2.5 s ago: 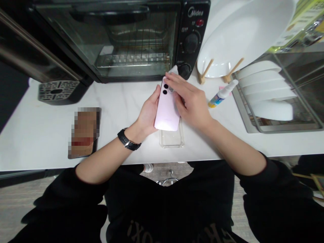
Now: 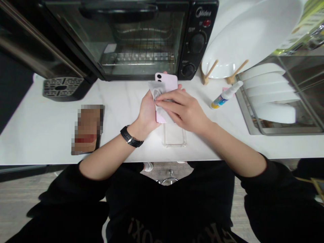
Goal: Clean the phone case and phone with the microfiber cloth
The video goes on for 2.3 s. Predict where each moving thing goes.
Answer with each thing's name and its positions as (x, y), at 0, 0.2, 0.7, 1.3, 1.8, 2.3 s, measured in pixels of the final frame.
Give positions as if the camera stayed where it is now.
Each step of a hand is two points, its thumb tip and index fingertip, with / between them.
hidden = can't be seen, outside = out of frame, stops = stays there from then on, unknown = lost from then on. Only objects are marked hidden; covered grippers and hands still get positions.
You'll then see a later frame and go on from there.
pink smartphone: (165, 101) (160, 95) (163, 95) (167, 100) (160, 89) (162, 109)
light gray microfiber cloth: (159, 98) (154, 105) (169, 83) (159, 85) (148, 102) (170, 99)
right hand: (166, 109)/(154, 105) (164, 114)/(153, 118) (177, 96)/(161, 92) (161, 119)/(153, 91) (166, 116)/(150, 110) (177, 98)/(160, 87)

